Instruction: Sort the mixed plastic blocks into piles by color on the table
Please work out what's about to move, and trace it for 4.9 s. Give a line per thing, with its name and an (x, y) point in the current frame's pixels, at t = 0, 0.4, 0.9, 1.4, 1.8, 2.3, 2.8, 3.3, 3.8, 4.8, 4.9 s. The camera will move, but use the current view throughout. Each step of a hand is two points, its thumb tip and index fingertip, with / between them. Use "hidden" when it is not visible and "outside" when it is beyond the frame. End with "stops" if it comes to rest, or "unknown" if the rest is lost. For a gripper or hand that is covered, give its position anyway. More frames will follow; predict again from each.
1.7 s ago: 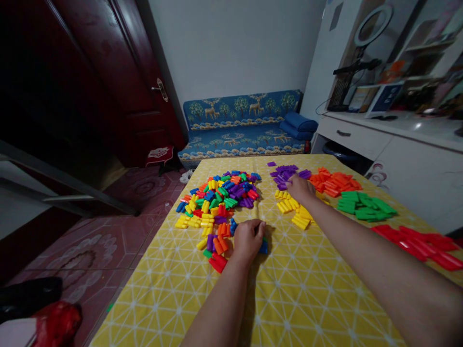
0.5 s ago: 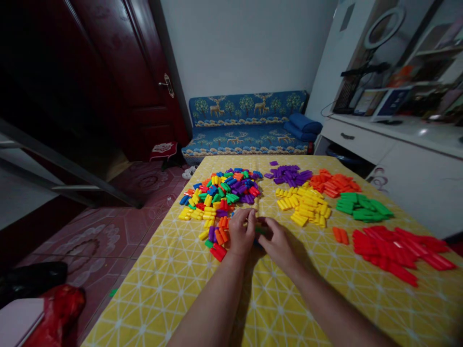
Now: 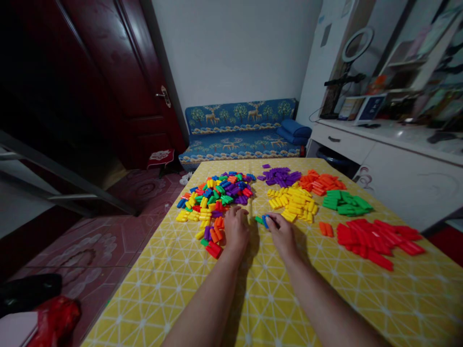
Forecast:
blue plastic block: (266, 222) (267, 224) (268, 230) (265, 234) (264, 236) (263, 236) (261, 237) (263, 236) (261, 229) (250, 214) (249, 213)
blue plastic block: (240, 214) (244, 212) (260, 220) (262, 219) (262, 220) (264, 220) (264, 222) (265, 219) (272, 214) (241, 188) (240, 188)
left hand: (243, 224)/(250, 214) (244, 215)/(246, 205) (260, 220)/(262, 212) (262, 224)/(264, 212) (258, 225)/(266, 215) (256, 224)/(265, 214) (257, 220)/(261, 217) (257, 218)/(260, 216) (268, 237)/(268, 227) (251, 218)/(252, 206) (249, 217)/(250, 205)

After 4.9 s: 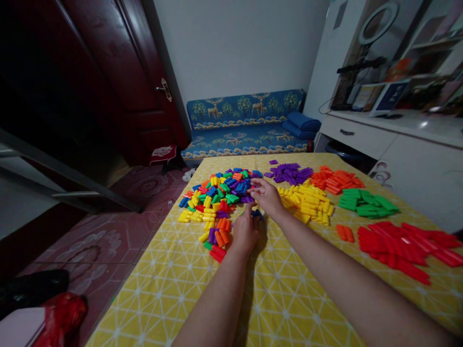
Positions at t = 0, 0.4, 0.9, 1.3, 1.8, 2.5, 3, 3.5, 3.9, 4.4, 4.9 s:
blue plastic block: (256, 214) (260, 213) (268, 212) (268, 211) (271, 215) (276, 223) (275, 226) (273, 226) (279, 222) (278, 222) (274, 225)
blue plastic block: (246, 186) (245, 207) (249, 210) (253, 212) (261, 216) (265, 213) (266, 213) (265, 214) (275, 206) (274, 205) (267, 209)
left hand: (256, 218)/(257, 205) (257, 221)/(260, 206) (250, 216)/(254, 202) (254, 216)/(254, 204) (268, 219)/(267, 206) (272, 221)/(264, 205) (271, 221)/(266, 206) (269, 222)/(265, 206) (268, 220)/(263, 204) (263, 216)/(260, 205) (267, 215)/(264, 206)
right hand: (251, 192)/(250, 183) (261, 216)/(259, 214) (271, 210)/(271, 209) (272, 209)/(272, 207) (273, 208)/(271, 205) (272, 207)/(270, 210) (270, 212)/(270, 209) (269, 210)/(267, 208) (277, 206)/(276, 208) (277, 207)/(276, 207) (271, 209)/(269, 209)

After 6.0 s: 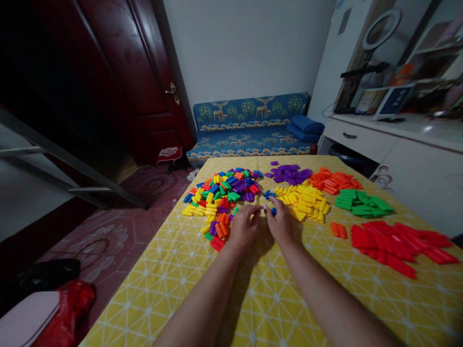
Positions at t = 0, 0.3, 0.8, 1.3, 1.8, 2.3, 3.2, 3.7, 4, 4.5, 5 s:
orange plastic block: (339, 230) (339, 230) (339, 230) (339, 230) (339, 230) (339, 230) (339, 230) (327, 223) (303, 235) (336, 181) (335, 171)
orange plastic block: (221, 229) (221, 230) (239, 218) (253, 202) (259, 211) (265, 206) (312, 242) (312, 242) (305, 246) (329, 188) (329, 187)
orange plastic block: (224, 219) (224, 220) (234, 210) (242, 201) (247, 207) stops
red plastic block: (217, 244) (218, 241) (234, 240) (250, 239) stops
left hand: (258, 212)/(264, 208) (234, 243)/(228, 216) (241, 224)/(243, 208) (249, 205)/(247, 198) (253, 210)/(250, 205) (251, 208)/(248, 206) (252, 210)/(249, 208) (252, 209)/(249, 208) (252, 209)/(249, 209) (252, 208)/(251, 207) (249, 206)/(251, 210)
right hand: (266, 204)/(267, 196) (267, 205)/(268, 199) (264, 207)/(264, 201) (258, 216)/(256, 197) (259, 210)/(257, 206) (267, 205)/(269, 203) (323, 233)/(318, 227) (322, 229)/(322, 219) (307, 239)/(296, 228) (328, 183)/(328, 181) (330, 170)/(330, 167)

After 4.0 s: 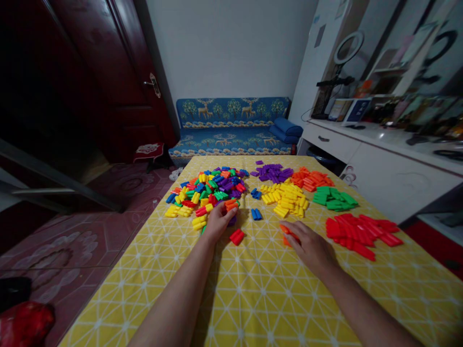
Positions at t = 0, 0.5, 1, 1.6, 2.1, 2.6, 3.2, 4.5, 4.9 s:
blue plastic block: (256, 214) (256, 214) (256, 214) (256, 214) (256, 214) (256, 214) (254, 210) (291, 189) (291, 189)
orange plastic block: (286, 229) (314, 179) (313, 170) hidden hidden hidden hidden hidden hidden
orange plastic block: (288, 240) (308, 186) (308, 184) hidden hidden hidden hidden hidden hidden
orange plastic block: (231, 204) (232, 204) (232, 203) (243, 219) (280, 204) hidden hidden hidden hidden
red plastic block: (237, 237) (237, 237) (237, 237) (237, 237) (237, 237) (237, 237) (237, 237) (237, 237) (255, 219)
left hand: (239, 208)/(236, 207) (239, 206)/(237, 205) (236, 204)/(238, 208) (243, 214)/(246, 225) (248, 221)/(248, 227) (246, 216)/(246, 221) (232, 204)/(238, 206) (233, 203)/(240, 207) (239, 210)/(240, 210)
right hand: (289, 234)/(280, 223) (307, 181)/(307, 179) (308, 169)/(309, 167) (245, 228)/(237, 206) (273, 201)/(272, 196) unknown

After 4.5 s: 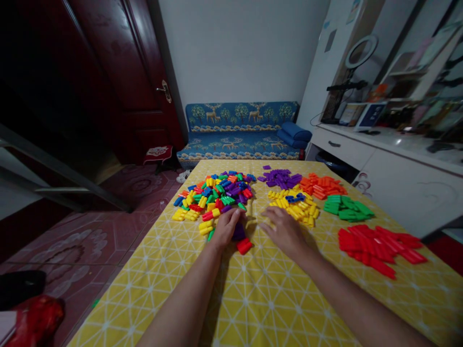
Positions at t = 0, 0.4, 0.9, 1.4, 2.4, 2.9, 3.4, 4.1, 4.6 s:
red plastic block: (245, 246) (263, 227) (261, 223) (260, 223) (259, 224) (262, 231) (260, 228) (258, 223) (265, 223)
purple plastic block: (239, 232) (242, 230) (246, 226) (250, 222) (281, 217) (277, 221) (273, 185) hidden hidden
left hand: (241, 210)/(247, 213) (246, 217)/(248, 216) (248, 215)/(248, 223) (233, 205)/(253, 204) (253, 226)/(257, 221) (263, 234)/(269, 230) (261, 233)/(266, 226) (254, 224)/(260, 217) (262, 226)/(262, 223)
right hand: (263, 223)/(262, 214) (258, 229)/(259, 224) (256, 227)/(257, 217) (254, 230)/(252, 216) (277, 216)/(280, 211) (275, 215)/(274, 221) (266, 188)/(268, 188) (260, 216)/(259, 213) (263, 226)/(262, 217)

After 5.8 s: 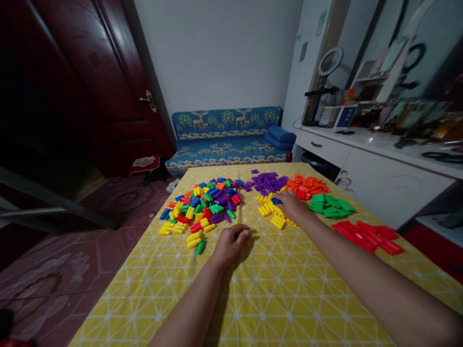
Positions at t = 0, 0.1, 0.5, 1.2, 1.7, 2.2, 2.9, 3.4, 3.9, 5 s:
blue plastic block: (276, 201) (278, 199) (273, 244) (276, 251) stops
green plastic blocks: hidden hidden hidden hidden hidden (222, 227) (243, 232) (267, 217) (336, 203) hidden
left hand: (249, 231)/(251, 232) (248, 231)/(251, 232) (248, 232)/(252, 232) (237, 230)/(241, 224) (224, 222)/(217, 206) (229, 228)/(221, 222) (239, 222)/(232, 239) (238, 226)/(236, 242) (241, 228)/(238, 241) (236, 231)/(237, 214)
right hand: (279, 203)/(271, 199) (280, 201)/(273, 197) (283, 255)/(269, 240) (239, 237)/(240, 224) (240, 236)/(238, 229) (240, 235)/(237, 230) (241, 235)/(240, 226) (271, 219)/(271, 212) (327, 195)/(332, 195) (244, 250)/(239, 251)

